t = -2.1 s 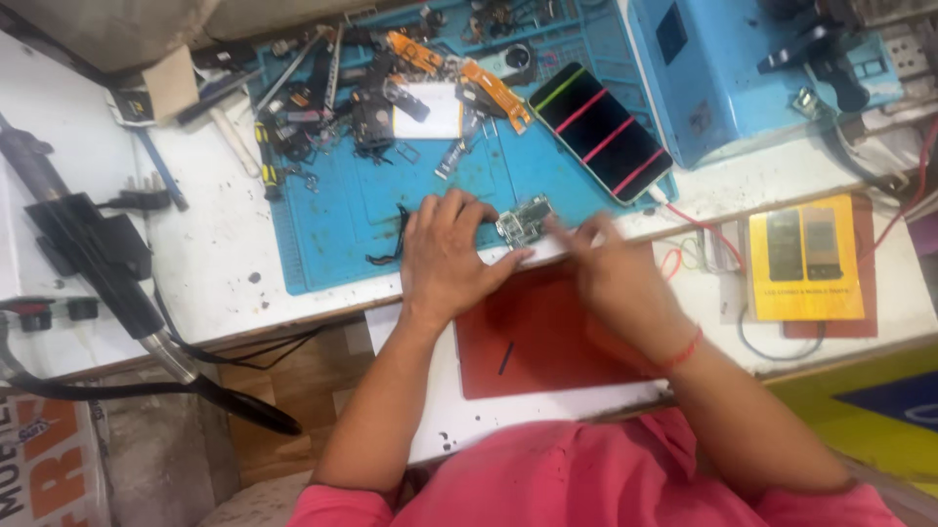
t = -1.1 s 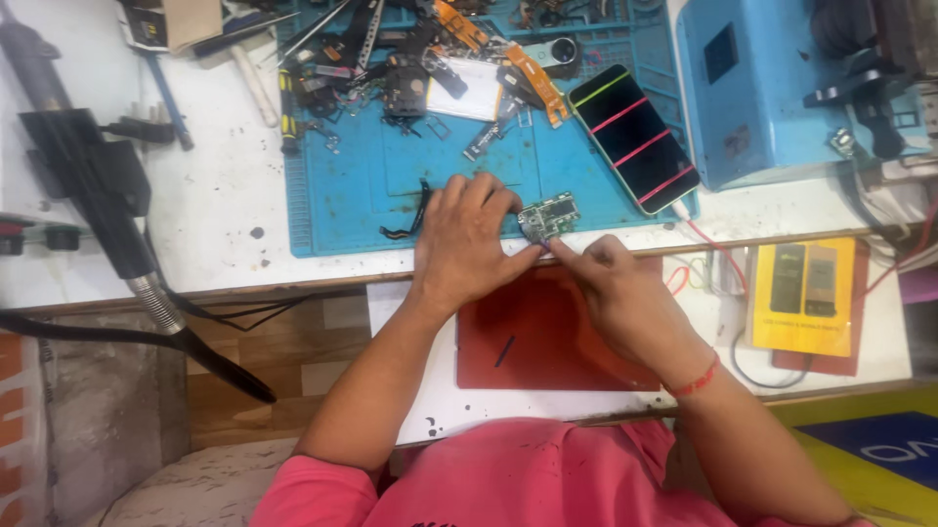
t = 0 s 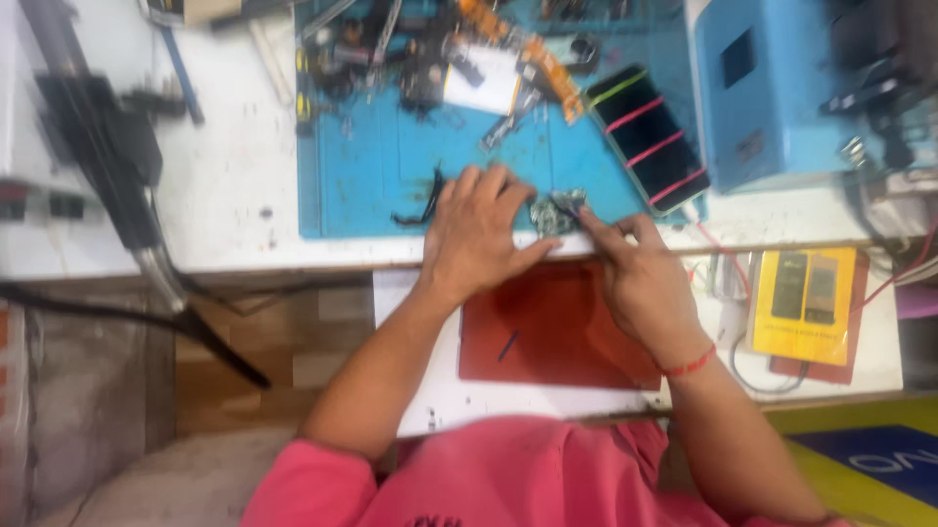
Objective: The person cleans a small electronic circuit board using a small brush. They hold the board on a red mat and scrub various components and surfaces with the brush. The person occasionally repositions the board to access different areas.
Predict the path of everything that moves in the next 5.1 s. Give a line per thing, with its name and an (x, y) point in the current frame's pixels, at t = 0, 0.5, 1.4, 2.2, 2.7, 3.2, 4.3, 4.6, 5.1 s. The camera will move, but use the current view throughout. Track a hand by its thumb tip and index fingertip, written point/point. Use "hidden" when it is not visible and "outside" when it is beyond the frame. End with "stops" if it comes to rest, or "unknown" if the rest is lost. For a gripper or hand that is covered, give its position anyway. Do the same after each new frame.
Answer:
small purple-handled brush: (577, 217) (563, 221) (567, 226) (577, 220) (571, 227) (566, 227) (584, 219) (557, 223) (560, 231)
left hand: (550, 244)/(530, 192) (549, 244)/(529, 201) (559, 245)/(537, 186) (556, 246)/(532, 201) outside/(619, 496) outside (555, 241)/(543, 197) stops

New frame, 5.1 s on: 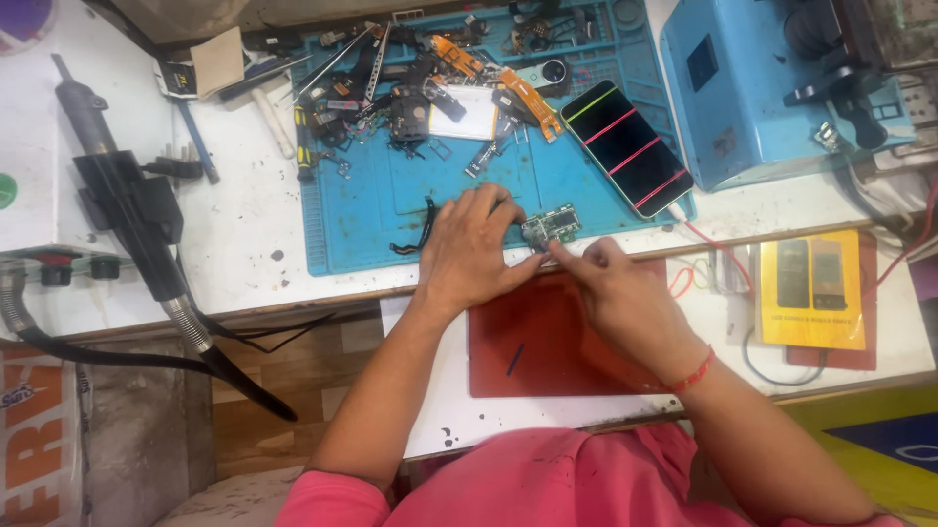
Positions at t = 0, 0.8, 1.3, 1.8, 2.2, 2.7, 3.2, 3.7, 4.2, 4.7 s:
small purple-handled brush: (545, 246) (565, 230) (538, 239) (546, 244) (572, 222) (576, 216) (570, 223) (561, 224) (557, 234) (546, 242)
right hand: (583, 276)/(559, 236) (588, 275)/(568, 231) (574, 269)/(548, 231) (579, 274)/(553, 238) (600, 259)/(574, 219) (601, 258)/(576, 214) (593, 266)/(569, 221) (595, 255)/(565, 217) (598, 260)/(566, 223) (586, 276)/(556, 237)

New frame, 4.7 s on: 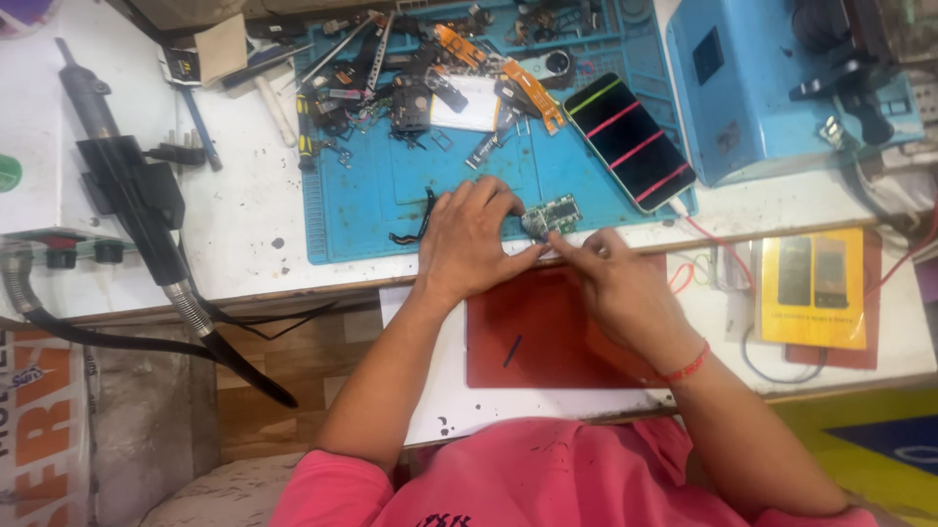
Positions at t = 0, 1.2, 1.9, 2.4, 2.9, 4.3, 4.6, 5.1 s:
small purple-handled brush: (547, 236) (548, 244) (578, 216) (576, 214) (573, 214) (558, 235) (534, 225) (587, 210)
left hand: (539, 247)/(515, 214) (539, 246)/(517, 211) (541, 249)/(519, 214) (541, 247)/(517, 212) (542, 250)/(518, 215) (539, 255)/(521, 204) (541, 252)/(519, 191) (540, 250)/(521, 211)
right hand: (586, 269)/(556, 230) (593, 275)/(560, 237) (604, 264)/(581, 219) (604, 258)/(579, 216) (601, 264)/(575, 221) (594, 278)/(567, 242) (579, 267)/(550, 225) (610, 271)/(590, 221)

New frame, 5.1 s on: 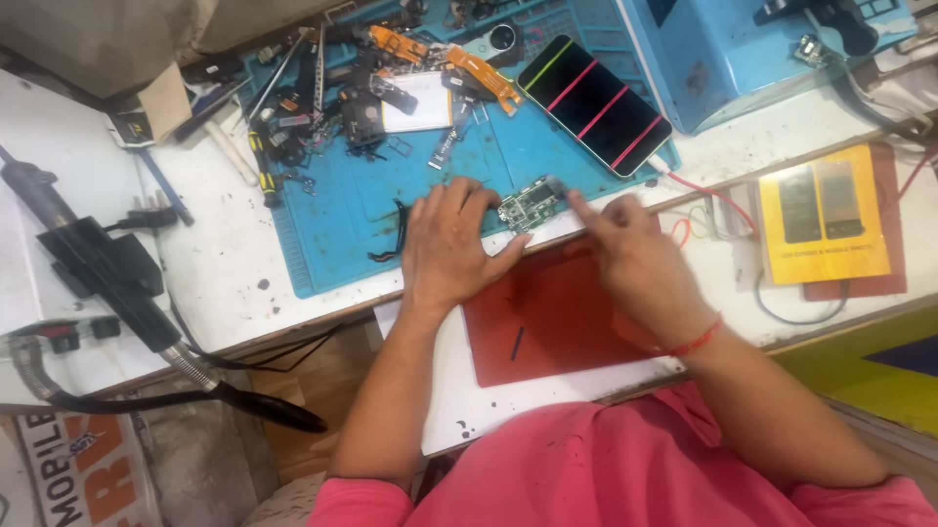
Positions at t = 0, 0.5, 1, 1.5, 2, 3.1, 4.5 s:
small purple-handled brush: (566, 195) (537, 211) (532, 227) (531, 236) (531, 241) (556, 209) (551, 215)
right hand: (601, 254)/(571, 206) (578, 248)/(539, 207) (577, 254)/(540, 215) (590, 264)/(544, 217) (584, 264)/(544, 228) (597, 251)/(561, 215) (584, 257)/(547, 222)

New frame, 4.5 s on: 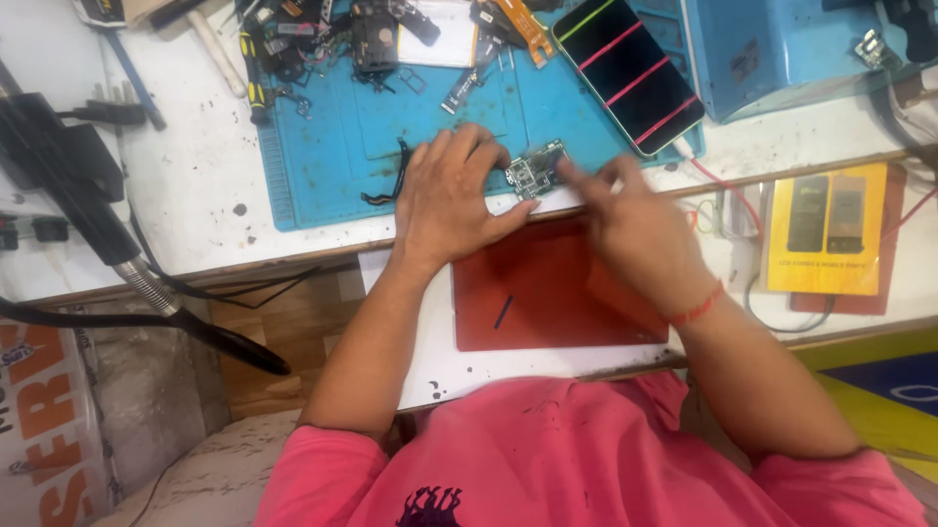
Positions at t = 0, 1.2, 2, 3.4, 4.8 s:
small purple-handled brush: (558, 168) (530, 218) (522, 197) (502, 195) (506, 189)
left hand: (528, 207)/(501, 168) (507, 264)/(507, 222) (487, 254)/(504, 195) (483, 246)/(493, 207) (488, 238)/(497, 202)
right hand: (585, 218)/(553, 176) (552, 216)/(556, 175) (541, 189)/(560, 114) (555, 191)/(550, 136) (549, 186)/(556, 135)

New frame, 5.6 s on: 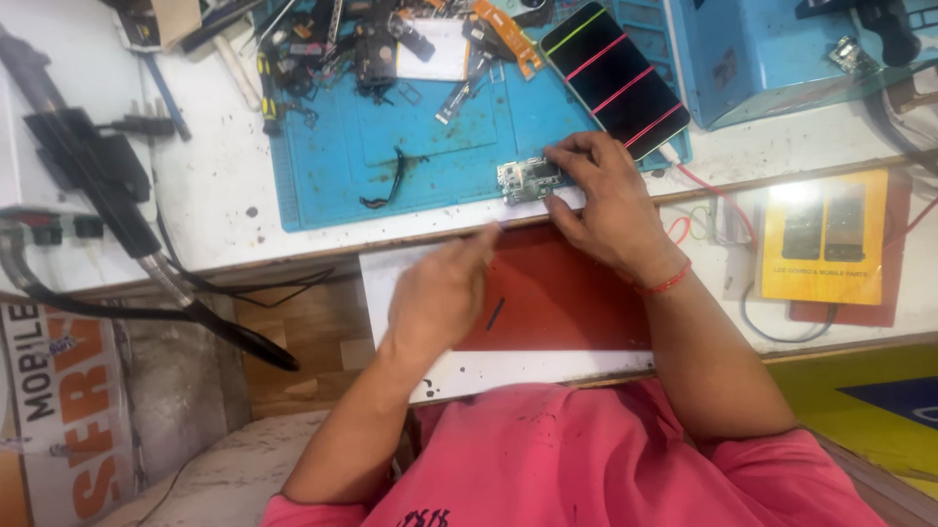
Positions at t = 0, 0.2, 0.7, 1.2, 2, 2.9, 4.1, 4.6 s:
small green circuit board: (529, 179) (529, 179) (533, 182) (533, 181) (536, 186) (523, 186) stops
small purple-handled brush: (506, 217) (515, 222) (500, 204) (508, 207) (492, 202) (507, 215) (515, 224) (504, 232)
left hand: (478, 256)/(493, 218) (476, 263)/(494, 225) (476, 242)/(487, 210) (479, 251)/(490, 217) (474, 253)/(491, 216) (482, 265)/(496, 219) (486, 270)/(495, 229) (475, 276)/(486, 238)
right hand: (553, 204)/(550, 155) (554, 202)/(552, 153) (557, 206)/(554, 159) (556, 204)/(556, 153) (558, 210)/(558, 157) (545, 212)/(549, 165) (531, 216)/(537, 164) (534, 213)/(540, 164)

